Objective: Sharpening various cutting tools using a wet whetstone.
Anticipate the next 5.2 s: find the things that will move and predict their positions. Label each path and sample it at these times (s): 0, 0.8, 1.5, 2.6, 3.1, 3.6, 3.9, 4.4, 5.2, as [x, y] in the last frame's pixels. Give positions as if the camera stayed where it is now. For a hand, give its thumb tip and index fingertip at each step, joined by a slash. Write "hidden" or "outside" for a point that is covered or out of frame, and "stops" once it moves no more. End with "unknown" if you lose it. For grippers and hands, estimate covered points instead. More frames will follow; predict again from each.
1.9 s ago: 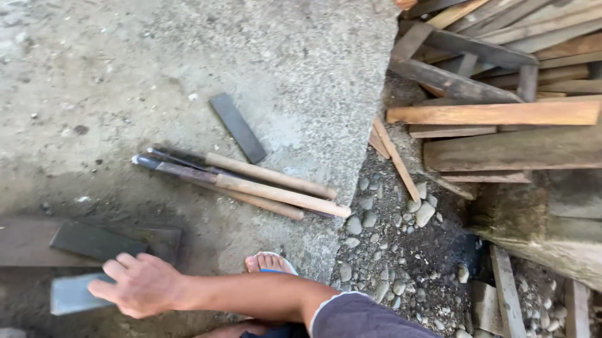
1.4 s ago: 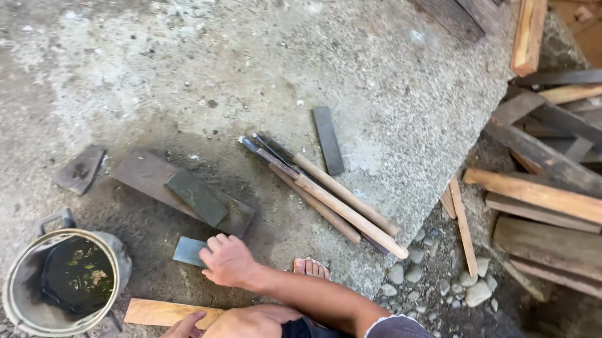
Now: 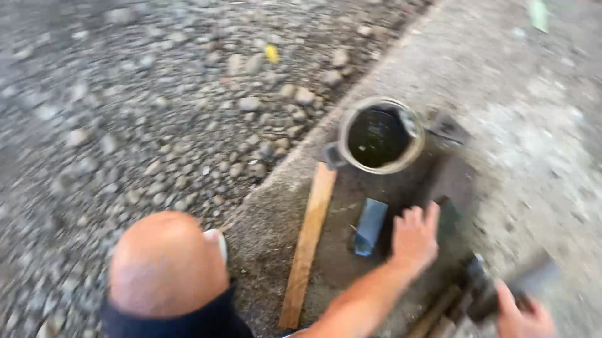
dark green whetstone: [444, 220] [447, 245] stops
long grey whetstone: [515, 285] [506, 269] stops
wide chisel with long wooden handle: outside outside outside [401, 335] outside outside outside outside [419, 331]
left hand: [429, 234]/[431, 205] [432, 184]/[425, 177] [471, 246]/[465, 250] [422, 292]/[447, 246] [427, 282]/[445, 242] [419, 298]/[429, 256] [424, 279]/[427, 262] [452, 186]/[449, 190] [423, 295]/[435, 253]
right hand: [501, 287]/[502, 292] [494, 286]/[508, 292] outside [425, 295]/[463, 279] [430, 301]/[457, 274] [455, 273]/[486, 253] [441, 282]/[467, 262] [425, 300]/[461, 276] [464, 278]/[497, 256]

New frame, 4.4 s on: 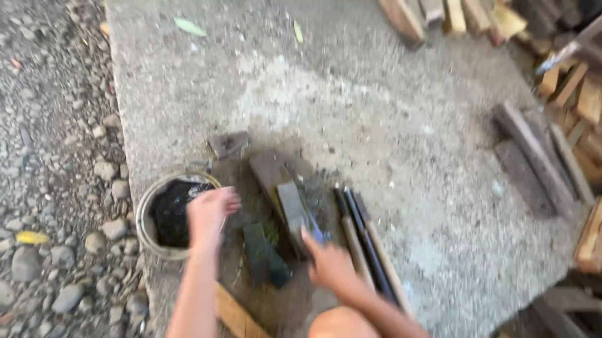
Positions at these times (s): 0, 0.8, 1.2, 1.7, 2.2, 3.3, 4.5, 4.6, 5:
wide chisel with long wooden handle: [346, 296] [341, 265] [352, 304] [345, 262] [355, 301] [348, 272] [347, 287] [343, 281] [338, 266]
left hand: [228, 189]/[232, 191] [307, 258]/[283, 226] [304, 245]/[283, 217] [308, 252]/[283, 221] [306, 245]/[284, 216] [308, 254]/[286, 223] [286, 221]/[277, 204] [301, 252]/[281, 226] [307, 255]/[286, 230]
right hand: [310, 261]/[303, 221] [304, 222]/[299, 187] [318, 267]/[305, 229] [304, 217]/[297, 185] [317, 263]/[305, 226] [310, 232]/[301, 199] [315, 259]/[303, 220] [311, 248]/[303, 212] [300, 226]/[292, 195]

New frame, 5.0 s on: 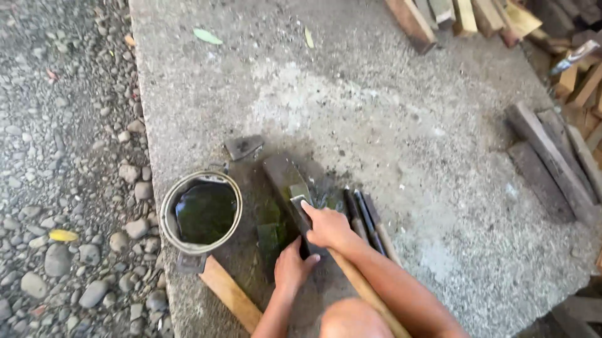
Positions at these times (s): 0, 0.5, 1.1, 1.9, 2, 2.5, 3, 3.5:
wide chisel with long wooden handle: [346, 268] [347, 285] [349, 274] [355, 278] [355, 277] [351, 278] [368, 284] [380, 285]
left hand: [317, 259]/[298, 235] [312, 252]/[299, 231] [293, 209]/[298, 211] [314, 226]/[317, 217] [323, 231]/[323, 220] [320, 230]/[317, 216] [340, 238]/[340, 220] [361, 240]/[361, 221]
right hand: [312, 230]/[305, 202] [319, 252]/[309, 214] [342, 243]/[331, 247] [352, 242]/[337, 246] [351, 242]/[336, 246] [343, 242]/[329, 246] [360, 244]/[350, 248] [378, 246]/[367, 253]

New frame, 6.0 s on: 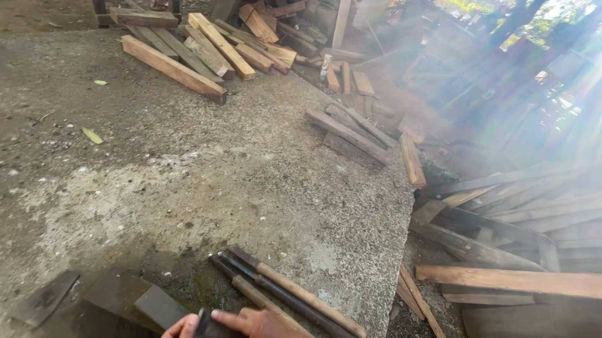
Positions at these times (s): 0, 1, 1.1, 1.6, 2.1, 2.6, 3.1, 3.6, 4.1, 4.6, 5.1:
wide chisel with long wooden handle: [221, 330] outside outside outside outside outside outside outside outside outside outside
left hand: [193, 316]/[195, 312] outside outside outside outside/[157, 326] outside/[155, 321] outside/[160, 325] outside/[159, 321] outside/[158, 322] outside/[162, 326] [153, 330]/[156, 319]
right hand: [234, 335]/[216, 315] [222, 332]/[216, 300] outside/[212, 308] outside/[201, 336] outside/[198, 335] outside/[194, 313] outside/[194, 319] outside/[199, 337] outside/[209, 336] outside/[197, 317] outside/[204, 320]

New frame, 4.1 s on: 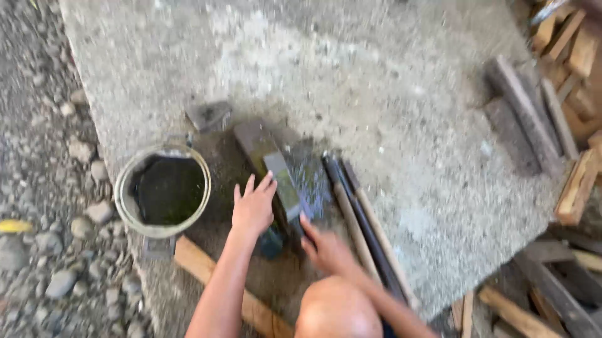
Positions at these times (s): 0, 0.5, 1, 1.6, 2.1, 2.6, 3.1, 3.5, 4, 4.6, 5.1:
wide chisel with long wooden handle: [329, 270] [331, 257] [335, 261] [324, 266] [325, 252] [327, 254] [324, 265] [327, 254] [328, 260] [323, 263] [320, 266]
left hand: [265, 208]/[273, 182] [267, 213]/[275, 186] [275, 186]/[278, 179] [260, 201]/[270, 172] [267, 202]/[276, 181] [266, 210]/[275, 186] [266, 206]/[276, 182] [266, 209]/[275, 186] [274, 184]/[277, 178] [299, 210]/[298, 196] [301, 216]/[302, 198]
right hand: [304, 243]/[303, 216] [300, 222]/[300, 196] [315, 223]/[308, 203] [299, 237]/[299, 211] [298, 220]/[297, 194] [299, 222]/[300, 200] [302, 241]/[302, 216] [296, 221]/[296, 195] [306, 224]/[303, 198] [330, 218]/[310, 254] [324, 221]/[306, 259]

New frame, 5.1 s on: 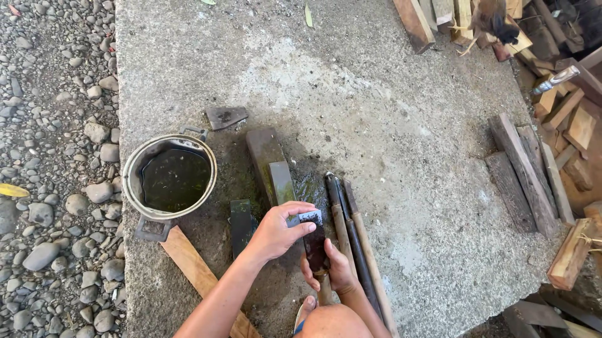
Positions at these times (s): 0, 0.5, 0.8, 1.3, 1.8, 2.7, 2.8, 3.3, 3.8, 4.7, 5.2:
wide chisel with long wooden handle: [324, 281] [325, 286] [323, 296] [330, 273] [329, 278] [331, 268] [327, 288] [329, 270] [327, 280] [329, 282] [331, 269]
left hand: [313, 229]/[315, 212] [274, 223]/[286, 194] [277, 217]/[287, 199] [276, 219]/[289, 199] [275, 223]/[288, 202] [277, 220]/[289, 197] [276, 219]/[289, 195] [278, 218]/[291, 198] [278, 222]/[290, 198] [279, 218]/[292, 197] [287, 208]/[291, 191]
right hand: [332, 238]/[309, 272] [303, 251]/[307, 226] [305, 262]/[308, 237] [307, 237]/[311, 214] [303, 240]/[308, 216] [307, 230]/[311, 207] [309, 258]/[313, 232] [304, 232]/[309, 208] [307, 245]/[312, 222] [308, 247]/[312, 222] [306, 232]/[316, 205]

